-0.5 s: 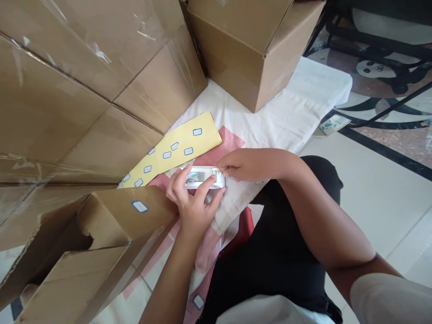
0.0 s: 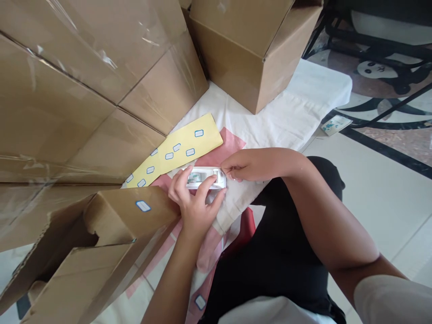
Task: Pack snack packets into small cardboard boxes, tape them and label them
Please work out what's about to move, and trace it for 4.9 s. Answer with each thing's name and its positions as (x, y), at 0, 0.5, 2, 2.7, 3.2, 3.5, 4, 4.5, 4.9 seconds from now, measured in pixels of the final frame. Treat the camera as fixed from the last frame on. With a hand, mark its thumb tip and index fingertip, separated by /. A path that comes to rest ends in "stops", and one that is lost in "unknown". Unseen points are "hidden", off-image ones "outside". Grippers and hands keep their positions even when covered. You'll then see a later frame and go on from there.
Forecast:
small brown cardboard box: (91, 254) (91, 254) (91, 254) (109, 255) (134, 229) (133, 228) (132, 230) (127, 234) (126, 236)
piece of clear tape: hidden hidden (104, 278) outside outside (45, 302) (37, 305) (47, 296) (38, 294)
left hand: (222, 187)/(215, 180) (222, 187)/(204, 174) (134, 323)/outside outside outside (30, 314)/(47, 298) (21, 314)/(36, 297) (30, 305)/(39, 293) (26, 295)/(37, 289)
right hand: (232, 177)/(235, 189) (229, 177)/(224, 190) (121, 283)/(129, 290) unknown

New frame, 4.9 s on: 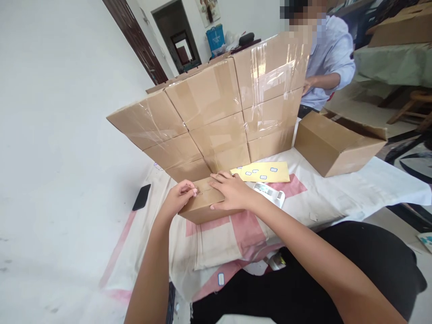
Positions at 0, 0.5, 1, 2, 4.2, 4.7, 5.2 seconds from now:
small brown cardboard box: (204, 202) (203, 201) (203, 201) (205, 201) hidden hidden (213, 187)
yellow label sheet: (267, 172) (267, 172) (267, 172) (267, 172) (263, 161) (265, 174) (251, 159)
blue-bordered white label: (273, 169) (273, 169) (273, 169) (273, 169) (273, 169) (269, 162) (263, 152)
right hand: (212, 208)/(208, 184) (212, 208)/(208, 183) (212, 208)/(208, 184) (211, 208)/(208, 184) (242, 173)/(240, 170) (279, 168)/(289, 161) (273, 146)/(271, 150)

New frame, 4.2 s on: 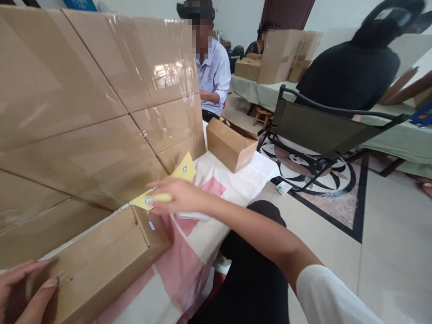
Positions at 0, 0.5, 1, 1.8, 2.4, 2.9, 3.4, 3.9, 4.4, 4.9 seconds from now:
small brown cardboard box: hidden hidden (68, 285) (68, 285) (68, 285) (68, 285) (68, 285) (74, 266) (88, 258) (99, 258)
yellow label sheet: (181, 173) (189, 183) (163, 177) (173, 182) (190, 172) (197, 171) stops
blue-bordered white label: (185, 168) (181, 167) (175, 166) (173, 188) (147, 203) (131, 223) (148, 205) (150, 212) (151, 218) (153, 223)
right hand: (152, 202)/(150, 197) (199, 175)/(207, 164) (183, 158)/(183, 163) (173, 176)/(183, 182) (207, 158)/(205, 159) (142, 214)/(146, 222) (152, 206)/(157, 211) (126, 270)/(124, 279) (141, 228)/(142, 237) (160, 212)/(158, 220)

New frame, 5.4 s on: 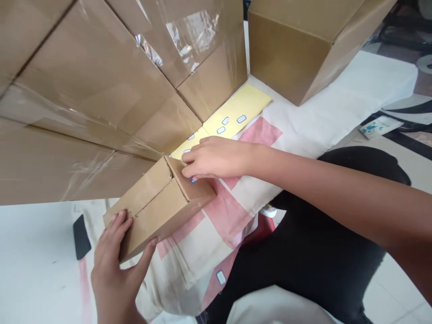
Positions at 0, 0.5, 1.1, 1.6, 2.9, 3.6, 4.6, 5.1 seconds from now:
small brown cardboard box: (159, 205) (159, 205) (160, 205) (161, 205) (162, 205) (159, 211) (139, 224) (31, 265)
blue-bordered white label: (192, 180) (192, 180) (193, 181) (194, 181) (190, 178) (191, 184) (193, 193) hidden
left hand: (154, 237)/(133, 216) (156, 236)/(133, 218) (155, 237)/(132, 217) (155, 237)/(132, 217) (154, 237)/(132, 218) (158, 237)/(134, 217) (147, 239)/(128, 233) unknown
right hand: (191, 175)/(198, 176) (192, 174)/(201, 174) (196, 173)/(205, 175) (198, 172)/(206, 176) (192, 176)/(196, 163) (192, 182)/(191, 171) (198, 227)/(160, 170) (232, 247)/(189, 177)

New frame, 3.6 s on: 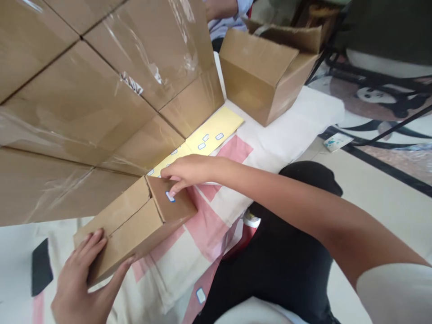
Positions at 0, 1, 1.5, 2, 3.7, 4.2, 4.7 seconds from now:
small brown cardboard box: (135, 225) (125, 232) (78, 236) outside hidden hidden hidden
blue-bordered white label: (170, 196) (172, 206) hidden hidden hidden hidden hidden
left hand: (133, 253)/(108, 233) (122, 257)/(101, 251) unknown
right hand: (171, 195)/(170, 184) (175, 239)/(138, 185) (198, 253)/(157, 191) outside outside/(14, 235) outside/(59, 289) outside/(84, 321)

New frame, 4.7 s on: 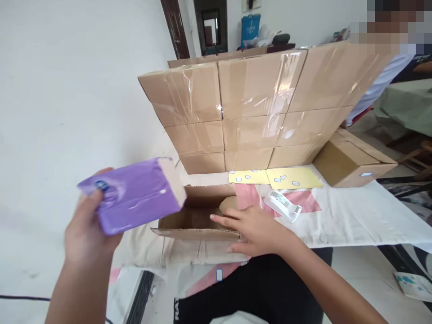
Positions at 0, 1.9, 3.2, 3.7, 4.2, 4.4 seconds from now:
purple snack packet: (135, 193) (220, 187) stops
small brown cardboard box: (201, 214) (198, 215) (208, 198) stops
left hand: (115, 182)/(123, 171) (161, 233)/(168, 218) (215, 216)/(209, 197) (238, 227)/(242, 229) (288, 220)/(276, 193) (296, 225)/(279, 195)
right hand: (225, 253)/(212, 218) (231, 223)/(227, 213) (297, 192)/(291, 197) (290, 198)/(293, 209) (286, 200)/(298, 209) (290, 200)/(301, 211)

